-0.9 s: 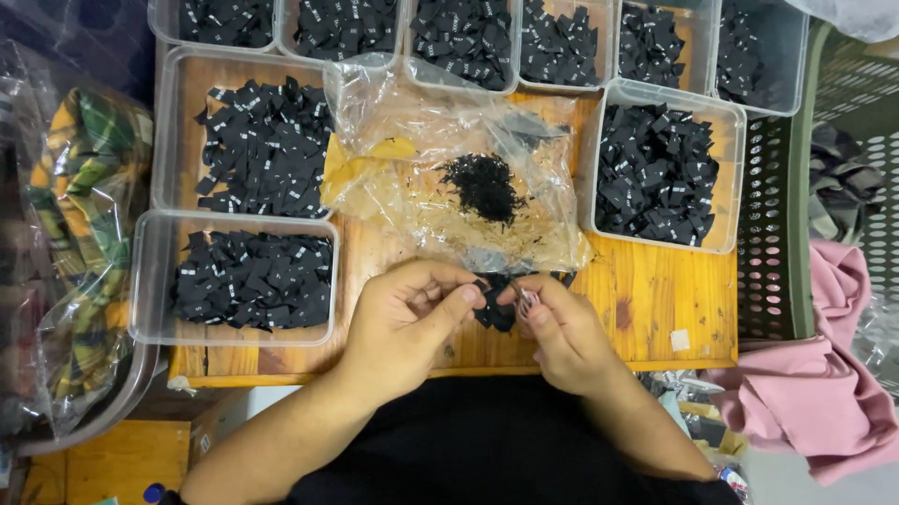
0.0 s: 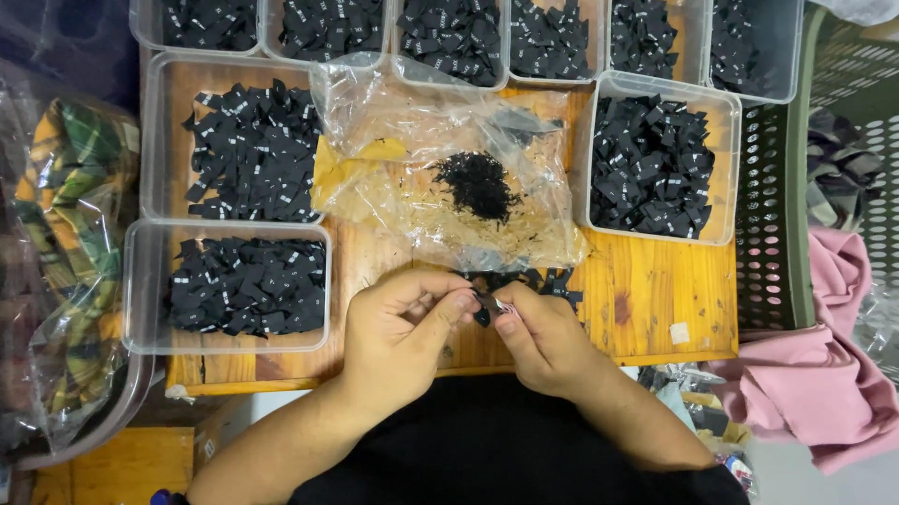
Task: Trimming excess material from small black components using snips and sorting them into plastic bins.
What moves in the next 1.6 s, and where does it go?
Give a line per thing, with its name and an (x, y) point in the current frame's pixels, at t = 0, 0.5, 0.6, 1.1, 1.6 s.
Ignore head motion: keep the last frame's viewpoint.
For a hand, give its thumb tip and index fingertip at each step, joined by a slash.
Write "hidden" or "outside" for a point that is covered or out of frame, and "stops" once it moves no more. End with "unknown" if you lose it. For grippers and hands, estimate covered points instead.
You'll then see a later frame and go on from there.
small black fabric label: (479, 290) (480, 286) (480, 285) (476, 280) (472, 272)
small metal thread snips: (497, 306) (491, 300) (490, 298) (488, 293) (483, 285)
left hand: (465, 294)/(472, 291) (465, 287)/(473, 287) (466, 286)/(475, 289) (466, 279)/(471, 284) (463, 272)/(469, 277)
right hand: (504, 307)/(489, 322) (505, 301)/(489, 317) (503, 296)/(485, 316) (503, 291)/(488, 312) (501, 286)/(491, 309)

